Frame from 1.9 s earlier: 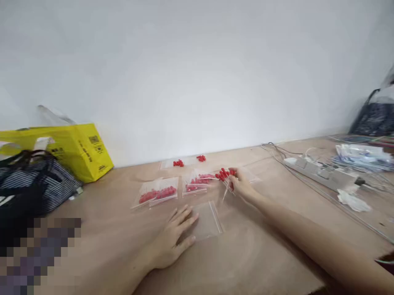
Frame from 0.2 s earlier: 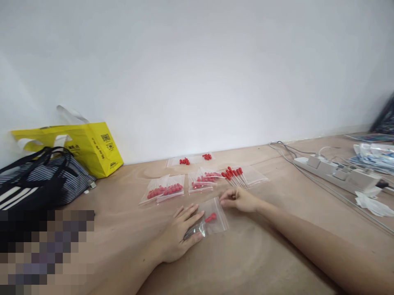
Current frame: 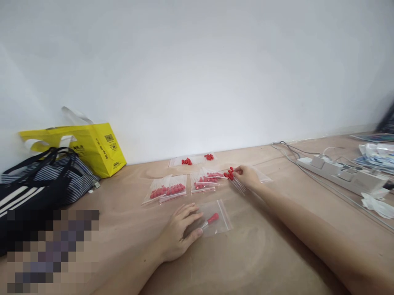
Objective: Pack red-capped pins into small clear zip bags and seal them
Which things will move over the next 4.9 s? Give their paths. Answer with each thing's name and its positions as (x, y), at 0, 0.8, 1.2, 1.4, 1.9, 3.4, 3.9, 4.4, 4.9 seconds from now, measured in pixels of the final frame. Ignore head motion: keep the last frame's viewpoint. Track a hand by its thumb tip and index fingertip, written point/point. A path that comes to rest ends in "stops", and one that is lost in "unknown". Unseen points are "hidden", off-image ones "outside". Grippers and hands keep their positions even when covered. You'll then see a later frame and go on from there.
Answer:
small clear zip bag: (211, 220) (210, 219) (209, 217) (209, 217) (208, 218) (205, 212) stops
red-capped pin: (206, 224) (206, 222) (206, 222) (206, 221) (206, 221) (202, 214) stops
red-capped pin: hidden (240, 190) (232, 200) (229, 201) (235, 198) (203, 217) stops
red-capped pin: hidden hidden hidden hidden hidden hidden (236, 180) (237, 193) (226, 201)
left hand: (200, 231)/(205, 217) (199, 232)/(206, 219) (198, 233)/(205, 217) (199, 232)/(205, 217) (198, 231)/(205, 217) (193, 220)/(202, 212) (194, 224)/(201, 212) (197, 222)/(201, 212) (197, 222)/(200, 212)
right hand: (232, 174)/(233, 175) (246, 171)/(245, 173) (239, 184)/(239, 187) (237, 185)/(238, 188) (241, 183)/(242, 185) (229, 182)/(228, 184) (230, 168)/(231, 171) (243, 172)/(244, 180) (232, 186)/(235, 192)

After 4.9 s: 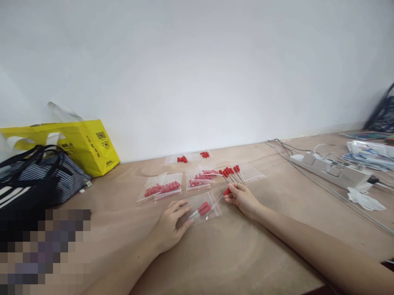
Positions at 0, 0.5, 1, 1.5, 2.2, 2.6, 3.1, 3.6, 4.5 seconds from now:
red-capped pin: (220, 198) (209, 209) (199, 213) (199, 215) (198, 214) (198, 216) stops
red-capped pin: hidden hidden hidden hidden (228, 185) (220, 190) (210, 199) (199, 205) (197, 205)
right hand: (227, 183)/(230, 189) (216, 205)/(218, 204) (209, 208)/(212, 206) (227, 180)/(231, 182) (223, 183)/(228, 177) (225, 179)/(226, 184) (216, 193)/(220, 193) (210, 201)/(209, 194) (229, 181)/(229, 176)

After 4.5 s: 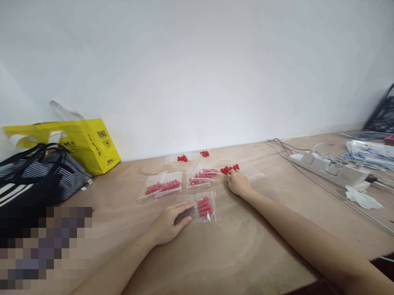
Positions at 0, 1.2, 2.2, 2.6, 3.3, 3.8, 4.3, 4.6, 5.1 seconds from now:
small clear zip bag: (198, 207) (195, 204) (194, 204) (195, 205) (197, 212) (192, 204) stops
red-capped pin: hidden hidden (215, 198) (206, 207) hidden hidden hidden hidden hidden
left hand: (190, 218)/(196, 205) (188, 215)/(191, 202) (188, 215)/(191, 202) (188, 216)/(192, 202) (187, 216)/(198, 207) (196, 227)/(200, 215) (188, 216)/(194, 215) (186, 217)/(191, 219) (185, 216)/(185, 220)

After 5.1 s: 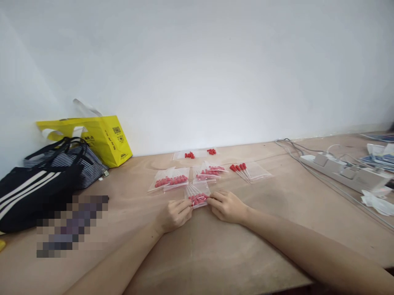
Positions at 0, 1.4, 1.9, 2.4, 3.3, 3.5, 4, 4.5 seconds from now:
small clear zip bag: (198, 195) (197, 196) (196, 195) (197, 193) (197, 193) (197, 195) (203, 193) (219, 165)
right hand: (212, 204)/(209, 204) (212, 201)/(214, 203) (208, 201)/(212, 203) (204, 200)/(209, 203) (206, 198)/(208, 201) (209, 199)/(210, 201) (218, 193)/(218, 196) (232, 159)/(231, 162)

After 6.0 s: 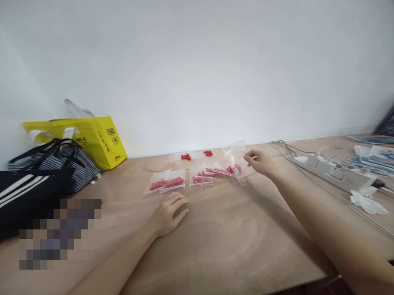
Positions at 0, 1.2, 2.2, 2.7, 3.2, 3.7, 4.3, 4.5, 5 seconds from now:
small clear zip bag: (238, 160) (202, 210) (201, 209) (200, 209) (201, 210) (200, 207) stops
red-capped pin: hidden hidden (228, 190) (226, 196) (226, 192) (211, 204) (201, 211) stops
left hand: (187, 208)/(191, 204) (190, 217)/(196, 206) (198, 221)/(200, 203) (198, 222)/(200, 202) (198, 221)/(200, 201) (198, 220)/(200, 201) (197, 218)/(200, 202) (192, 218)/(198, 205) (190, 220)/(197, 207)

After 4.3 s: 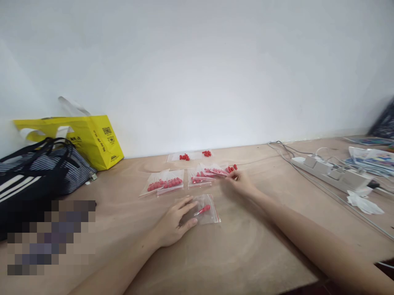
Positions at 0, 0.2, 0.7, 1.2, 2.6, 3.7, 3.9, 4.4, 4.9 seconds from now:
red-capped pin: (199, 213) (200, 213) (201, 211) (202, 209) stops
red-capped pin: (237, 170) (237, 172) (243, 167) (230, 189) (205, 212) stops
red-capped pin: hidden hidden (238, 175) (238, 175) (238, 175) (243, 173) (236, 184) (222, 196) (210, 210)
right hand: (226, 181)/(226, 182) (235, 169)/(238, 169) (242, 165)/(245, 154) (229, 185)/(235, 176) (213, 211)/(212, 210) (242, 165)/(243, 160) (238, 175)/(240, 171) (227, 188)/(231, 185) (216, 209)/(217, 207)

